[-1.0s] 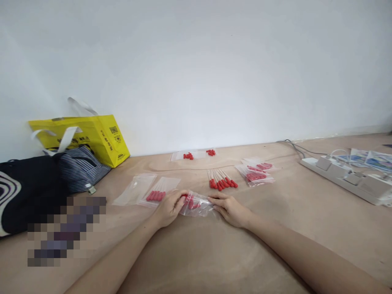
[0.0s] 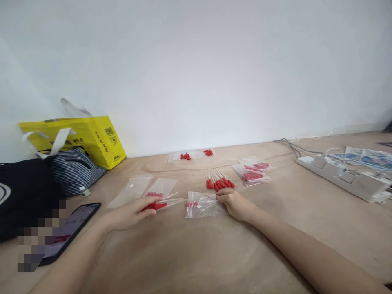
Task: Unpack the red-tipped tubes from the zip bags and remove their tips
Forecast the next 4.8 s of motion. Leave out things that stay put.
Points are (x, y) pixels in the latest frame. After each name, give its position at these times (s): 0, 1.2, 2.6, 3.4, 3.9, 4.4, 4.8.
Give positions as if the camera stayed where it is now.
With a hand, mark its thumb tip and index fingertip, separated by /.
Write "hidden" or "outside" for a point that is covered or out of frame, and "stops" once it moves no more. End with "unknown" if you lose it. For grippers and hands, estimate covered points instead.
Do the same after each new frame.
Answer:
clear zip bag: (203, 205) (203, 206) (197, 211) (194, 216) (136, 179) (132, 191) (132, 191)
bunch of red-tipped tubes: (162, 204) (203, 183) stops
red-tipped tube: (195, 205) (195, 205) (195, 177) hidden hidden hidden hidden
red-tipped tube: hidden (182, 183) (182, 183) (182, 183) (182, 183) (183, 180) (195, 183)
left hand: (156, 212)/(164, 202) (187, 185)/(188, 186) (199, 176)/(195, 181) (189, 202)/(184, 196) (118, 187)/(116, 181) (184, 185)/(183, 182) (195, 186)/(193, 184)
right hand: (222, 201)/(217, 207) (222, 201)/(218, 209) (216, 205)/(210, 210) (209, 217)/(200, 207) (209, 228)/(200, 209) stops

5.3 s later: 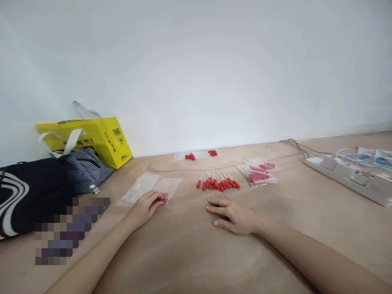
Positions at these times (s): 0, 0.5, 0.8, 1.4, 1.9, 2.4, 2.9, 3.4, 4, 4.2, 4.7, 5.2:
clear zip bag: (164, 192) (193, 217) (209, 215) (203, 210) (197, 212) (199, 208) (204, 211) (207, 211) (211, 207) (212, 207) stops
left hand: (162, 201)/(164, 203) (180, 231)/(181, 241) (200, 221)/(204, 226) (199, 202)/(196, 199) (194, 200)/(186, 195) (196, 205)/(191, 209) (200, 205)/(195, 209) (199, 203)/(193, 204) (201, 197)/(195, 206) (201, 198)/(196, 206) (200, 199)/(193, 206) (194, 201)/(192, 205)
right hand: (216, 226)/(206, 209) (214, 217)/(205, 202) (211, 227)/(203, 205) (204, 220)/(198, 201) (201, 220)/(195, 198) (200, 206)/(199, 203) (191, 197)/(200, 205) (199, 199)/(200, 206) (199, 199)/(200, 204) (196, 205)/(200, 209) (198, 204)/(198, 211) (198, 198)/(200, 208)

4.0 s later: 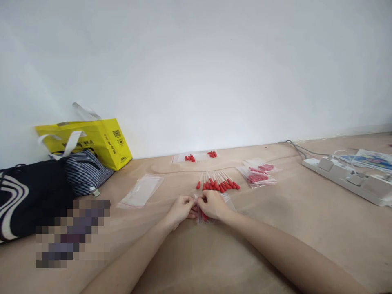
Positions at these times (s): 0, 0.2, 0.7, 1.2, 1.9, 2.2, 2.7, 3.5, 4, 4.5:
clear zip bag: (212, 208) (213, 208) (214, 209) (215, 208) (204, 210) (204, 209) (204, 213) (202, 213) stops
bunch of red-tipped tubes: hidden hidden hidden hidden (202, 203) (201, 204) (196, 205) (168, 211) (178, 182) (194, 189)
left hand: (202, 199)/(196, 207) (202, 199)/(197, 207) (201, 200)/(194, 207) (195, 202)/(193, 207) (197, 209)/(197, 207) (199, 208)/(200, 201) (198, 210)/(196, 214) (169, 216)/(164, 218) (178, 188)/(178, 186) (199, 180)/(197, 188)
right hand: (200, 200)/(201, 205) (197, 206)/(201, 210) (198, 205)/(199, 212) (199, 199)/(201, 209) (211, 220)/(206, 200) (211, 215)/(204, 202) (210, 214)/(203, 198) (211, 215)/(205, 204) stops

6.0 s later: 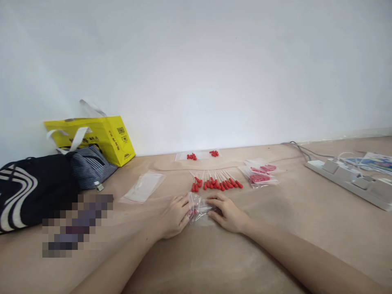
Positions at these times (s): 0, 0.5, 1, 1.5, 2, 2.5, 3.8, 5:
clear zip bag: (200, 211) (200, 211) (197, 209) (198, 208) (198, 209) hidden (159, 185) (159, 185)
clear zip bag: (258, 176) (258, 176) (258, 176) (258, 176) (258, 176) (258, 176) (258, 176) (198, 208)
pair of red-tipped tubes: (192, 212) (189, 211) (163, 184) (184, 184) (186, 190) (186, 190) (187, 186) (185, 188)
left hand: (189, 214)/(197, 209) (191, 213)/(191, 214) (163, 184)/(161, 193) (188, 179)/(187, 189) (193, 196)/(188, 193) unknown
right hand: (210, 214)/(204, 204) (210, 213)/(206, 209) (211, 212)/(209, 213) (211, 212)/(206, 208) (211, 213)/(205, 208) (211, 215)/(205, 206) (230, 186)/(226, 183) (209, 195)/(212, 200)

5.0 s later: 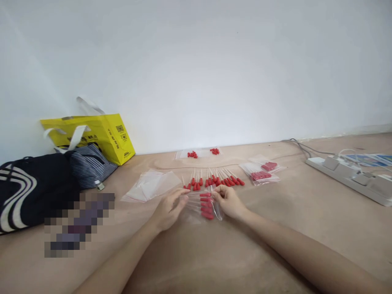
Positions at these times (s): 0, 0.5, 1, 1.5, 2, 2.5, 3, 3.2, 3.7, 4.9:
clear zip bag: (201, 206) (197, 213) (197, 213) (193, 218) (193, 216) (194, 217) (198, 211) (196, 210) stops
left hand: (187, 198)/(191, 192) (205, 230)/(207, 202) (204, 224)/(207, 202) (201, 210)/(211, 212) (202, 208)/(206, 210) (202, 207)/(205, 210) (199, 211)/(205, 200) (201, 221)/(201, 193) (202, 222)/(203, 194) (197, 222)/(197, 195)
right hand: (211, 193)/(213, 198) (212, 213)/(209, 207) (211, 212)/(207, 204) (206, 215)/(206, 199) (207, 211)/(203, 204) (203, 210)/(209, 217) (211, 204)/(211, 205) (210, 211)/(207, 209) (205, 213)/(203, 208) (198, 214)/(201, 211)

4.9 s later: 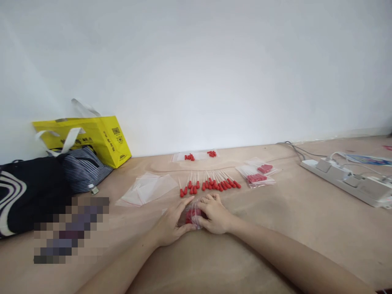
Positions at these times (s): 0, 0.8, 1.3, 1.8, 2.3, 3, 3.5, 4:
clear zip bag: (190, 215) (194, 215) (193, 214) (191, 215) (196, 213) (202, 220) (205, 211) (206, 214)
bunch of red-tipped tubes: (192, 211) (212, 200) (213, 175) (197, 184) stops
pair of red-tipped tubes: (189, 220) (189, 220) (189, 220) (189, 220) (196, 215) (199, 208) (202, 211) (197, 215)
left hand: (194, 226)/(194, 198) (192, 225)/(195, 203) (192, 225)/(194, 203) (187, 226)/(190, 202) (191, 215)/(194, 200) (191, 204)/(188, 205) (196, 214)/(198, 206) (197, 217)/(194, 218)
right hand: (195, 219)/(197, 215) (211, 203)/(209, 201) (211, 175)/(210, 173) (194, 186)/(198, 185) (221, 204)/(214, 201) (214, 216)/(204, 213) (216, 202)/(209, 202) (215, 201)/(209, 202)

